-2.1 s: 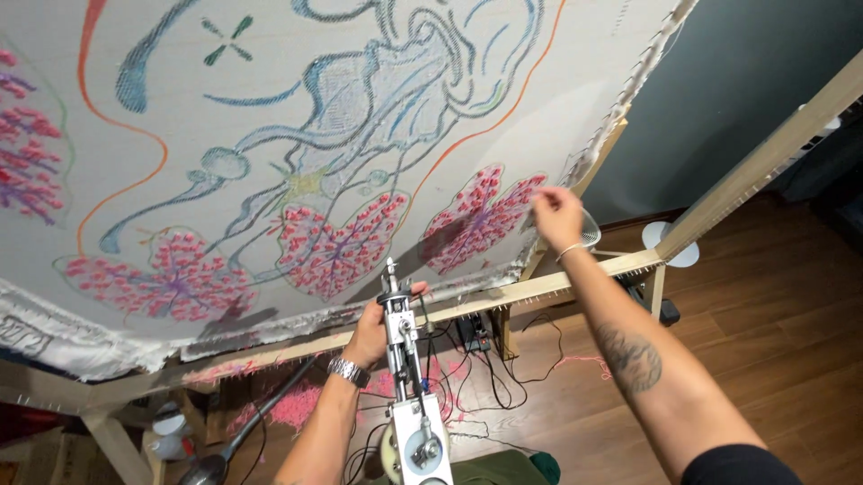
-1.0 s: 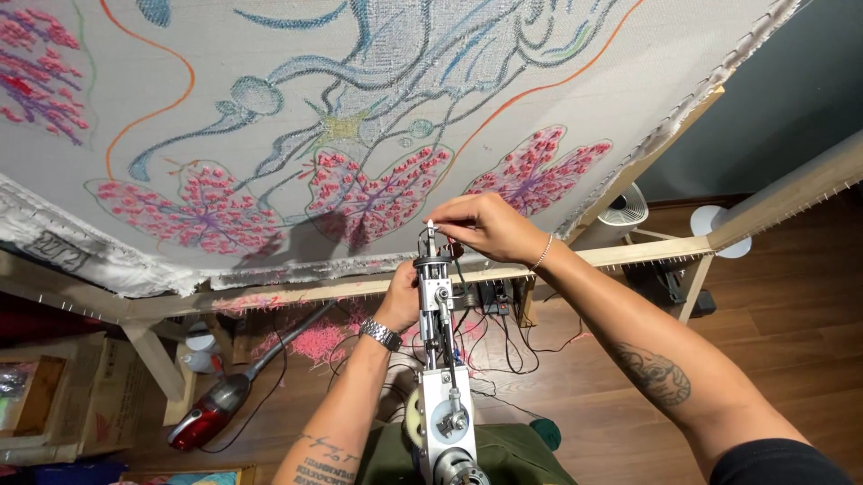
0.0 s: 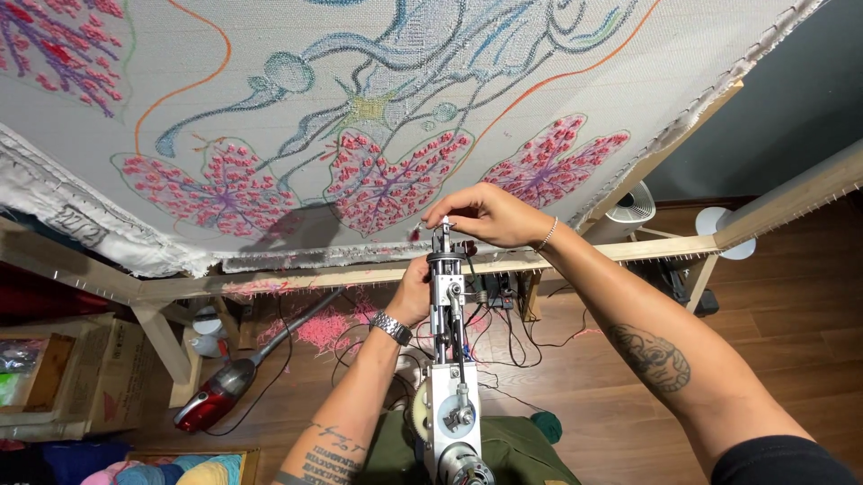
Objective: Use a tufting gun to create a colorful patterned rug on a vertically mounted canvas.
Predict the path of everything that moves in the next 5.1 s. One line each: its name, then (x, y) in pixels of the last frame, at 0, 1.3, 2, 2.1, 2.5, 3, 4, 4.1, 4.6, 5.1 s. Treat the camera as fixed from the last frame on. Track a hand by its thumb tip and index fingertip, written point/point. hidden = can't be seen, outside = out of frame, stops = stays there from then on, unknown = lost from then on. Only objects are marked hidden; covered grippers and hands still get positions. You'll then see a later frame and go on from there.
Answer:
silver and blue tufting gun: (452, 365) (430, 358) stops
wire yarn threader with tassel: (423, 228) (464, 256) (458, 257) (454, 258) (455, 258) (429, 221) (413, 216) (414, 217) (411, 230) (406, 231)
dark green yarn strand: (472, 273) (472, 273) (444, 263) (444, 264) (445, 264) (450, 273) hidden hidden hidden hidden
left hand: (457, 279)/(463, 271) (423, 257)/(432, 262) (415, 255)/(434, 262) (417, 256)/(435, 263) (424, 259)/(436, 264) (441, 260)/(446, 261) (428, 264)/(441, 267) stops
right hand: (447, 222)/(432, 221) (467, 261)/(462, 253) (461, 270)/(456, 252) (460, 271)/(453, 255) (462, 270)/(452, 256) (441, 226)/(433, 214) (425, 220)/(409, 205) (437, 232)/(415, 211) (422, 245)/(406, 234) (430, 246)/(410, 235)

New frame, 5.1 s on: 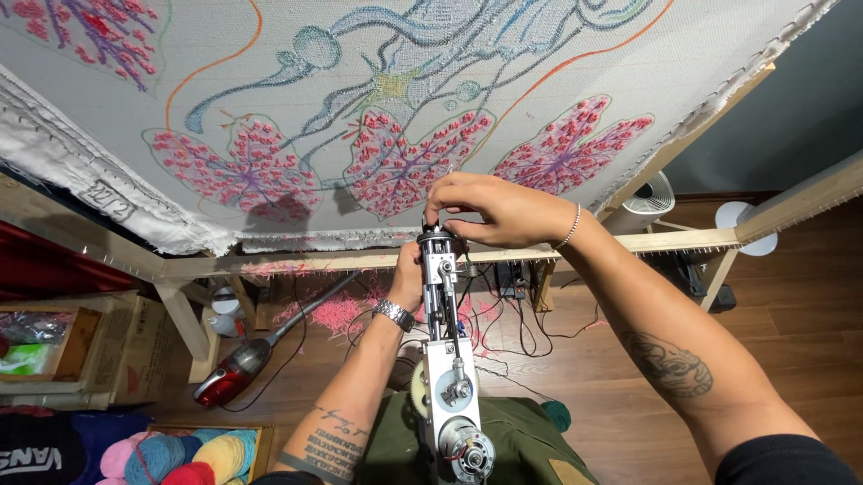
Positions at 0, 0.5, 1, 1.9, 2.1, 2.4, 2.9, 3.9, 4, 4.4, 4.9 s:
wire yarn threader with tassel: (429, 216) (425, 221) (409, 217) (429, 217) (429, 218) (430, 216) (417, 219) stops
dark green yarn strand: hidden hidden (458, 249) (456, 253) (456, 252) (456, 252) (451, 249) (452, 226) (452, 227) (453, 227) (449, 237)
right hand: (451, 230)/(433, 220) (438, 228)/(432, 222) (477, 230)/(467, 216) (488, 237)/(488, 225) (490, 249)/(491, 236) (476, 242)/(483, 245) (476, 221)/(470, 224) (457, 213)/(457, 205) (456, 213)/(455, 205) (455, 216)/(456, 210) (435, 216)/(430, 209)

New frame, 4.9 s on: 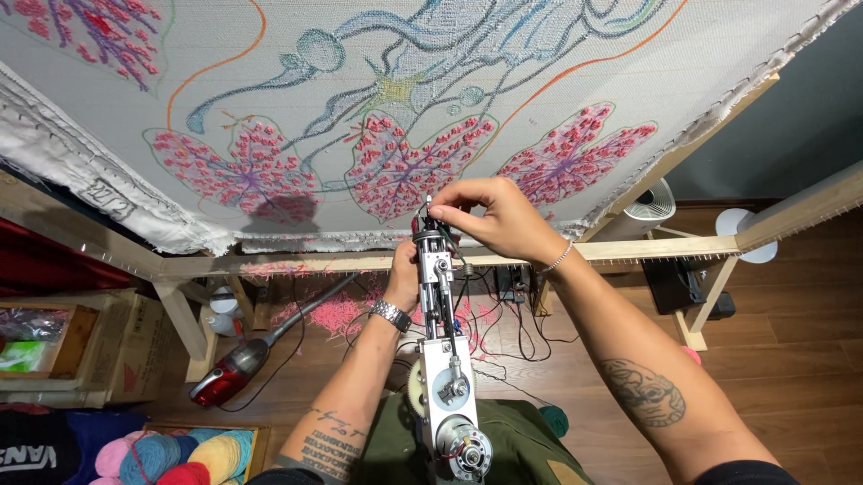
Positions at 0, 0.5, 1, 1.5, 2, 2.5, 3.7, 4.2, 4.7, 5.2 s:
silver and blue tufting gun: (445, 344) (448, 342) (442, 346) (443, 343) (448, 342) (447, 343) (430, 353) (431, 349) (420, 336) (450, 284)
wire yarn threader with tassel: (421, 221) (432, 210) (491, 230) (519, 240) (493, 268) (489, 269) (694, 137) (682, 135) (664, 149) (641, 163)
dark green yarn strand: (452, 236) (456, 236) (455, 210) (455, 239) (468, 242) (468, 246) (443, 272) (434, 270) (426, 265) (441, 210)
left hand: (437, 246)/(451, 245) (436, 246)/(455, 245) (438, 245)/(451, 229) (442, 242)/(450, 229) (457, 250)/(462, 247) (458, 255)/(462, 250) (433, 264)/(442, 263) (430, 245)/(422, 266) (411, 246)/(416, 258) (395, 194)/(397, 202)
right hand: (438, 215)/(433, 208) (433, 209)/(419, 203) (484, 220)/(479, 219) (525, 239)/(520, 235) (483, 252)/(479, 251) (483, 249)/(479, 250) (725, 117)/(731, 120) (721, 107)/(725, 110) (703, 123)/(709, 125) (501, 228)/(483, 207)

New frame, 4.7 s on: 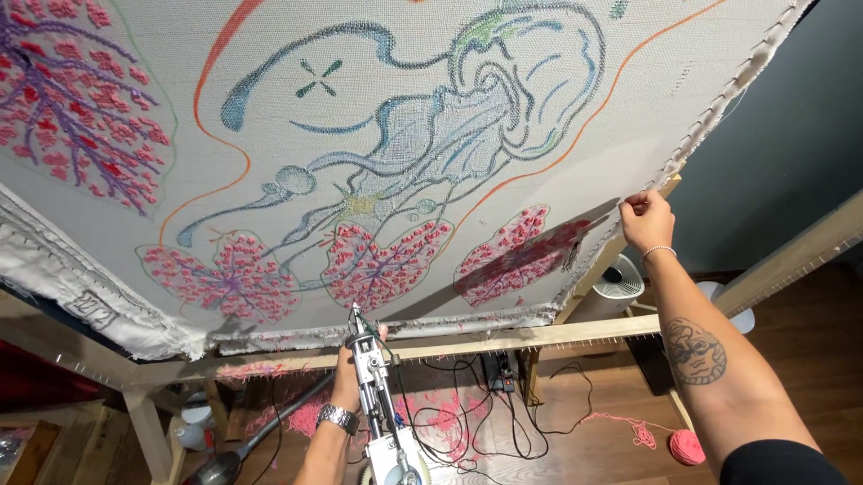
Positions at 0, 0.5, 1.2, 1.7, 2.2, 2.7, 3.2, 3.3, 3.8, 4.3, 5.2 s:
silver and blue tufting gun: (387, 431) (412, 373) (395, 354) (406, 356) (419, 358) (419, 356) (419, 354) (420, 354) (417, 340) (400, 324) (349, 339)
wire yarn threader with tassel: (596, 226) (561, 247) (561, 247) (561, 247) (561, 247) (561, 247) (561, 247) (561, 247) hidden hidden hidden
dark green yarn strand: (390, 354) (398, 301) (429, 307) (411, 303) (405, 299) (423, 311) (422, 310) (423, 310) (374, 282) (351, 252) (343, 270)
left hand: (374, 337)/(380, 349) (353, 290)/(356, 296) (303, 283)/(320, 279) (330, 287)/(333, 281) (338, 296)/(332, 289) (340, 293)/(341, 285) (339, 291)/(348, 289) (343, 289)/(351, 289) (340, 294)/(350, 292) (348, 276)/(357, 284) (314, 283)/(305, 297)
right hand: (623, 202)/(630, 202) (441, 318)/(426, 299) (494, 358)/(495, 347) (425, 330)/(426, 325) (412, 328)/(410, 322) (438, 345)/(444, 340) (441, 346)/(446, 341) (441, 346)/(447, 341) (477, 380)/(462, 361) (401, 391)/(408, 390) (339, 412)/(343, 393)

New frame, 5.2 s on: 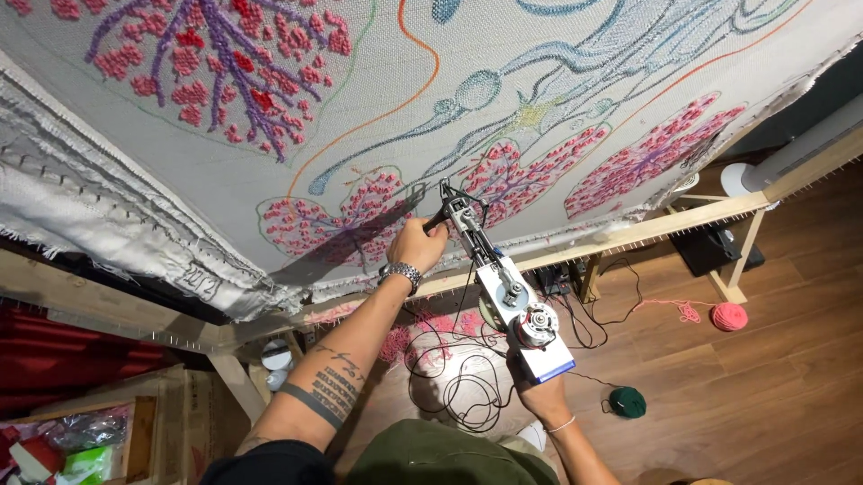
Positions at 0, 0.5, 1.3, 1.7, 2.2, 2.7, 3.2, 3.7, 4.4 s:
silver and blue tufting gun: (502, 280) (495, 278) (477, 254) (476, 253) (480, 249) (485, 246) (542, 272) (580, 285) (601, 284)
dark green yarn strand: (480, 209) (477, 205) (463, 179) (466, 180) (471, 170) (475, 162) (501, 174) (533, 177) (526, 181)
left hand: (444, 227)/(434, 243) (437, 220)/(428, 233) (409, 208)/(393, 194) (404, 200)/(392, 188) (407, 191)/(393, 178) (408, 183)/(393, 172) (469, 238)/(451, 243) (443, 180)/(445, 175) (504, 265)/(507, 235)
right hand: (510, 352)/(512, 334) (499, 353)/(500, 335) (478, 325)/(478, 300) (474, 324)/(482, 303) (477, 326)/(483, 311) (480, 326)/(485, 312) (547, 359)/(549, 351) (584, 375)/(583, 363) (619, 371)/(612, 352)

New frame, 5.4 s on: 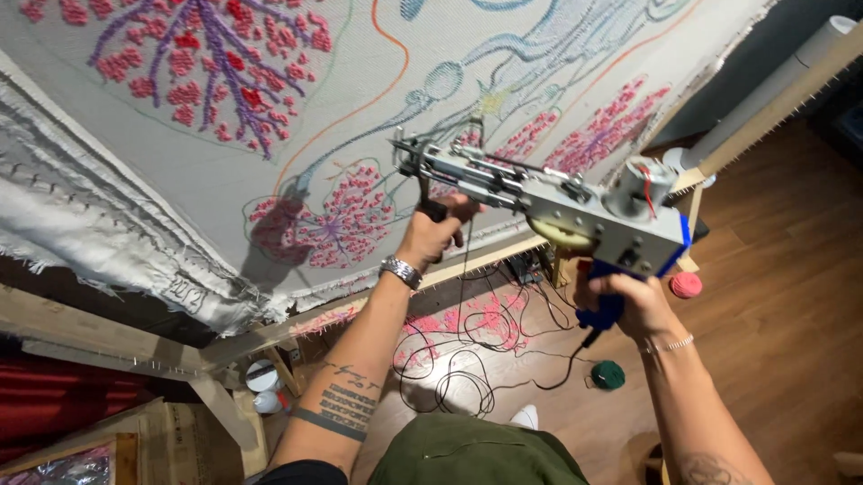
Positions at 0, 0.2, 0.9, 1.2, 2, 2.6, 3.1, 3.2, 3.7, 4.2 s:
silver and blue tufting gun: (566, 209) (556, 192) (512, 204) (507, 187) (474, 108) (471, 108) (444, 96) (433, 98) (410, 92) (418, 88)
dark green yarn strand: (467, 249) (457, 247) (430, 271) (419, 258) (366, 190) (355, 194) (346, 194) (342, 192) (335, 183) (345, 179)
left hand: (459, 218)/(470, 205) (448, 210)/(457, 194) (421, 217)/(420, 215) (415, 193)/(414, 202) (373, 98)/(382, 90) (379, 105)/(387, 96) (377, 93)/(383, 89) (373, 88)/(380, 87) (363, 78)/(368, 85) (371, 67)/(370, 68)
right hand: (600, 283)/(584, 268) (597, 271)/(587, 269) (565, 279)/(550, 270) (554, 271)/(531, 255) (474, 232)/(470, 193) (462, 241)/(458, 200) (423, 234)/(420, 198) (410, 227)/(416, 192) (382, 223)/(387, 192) (384, 219)/(389, 188)

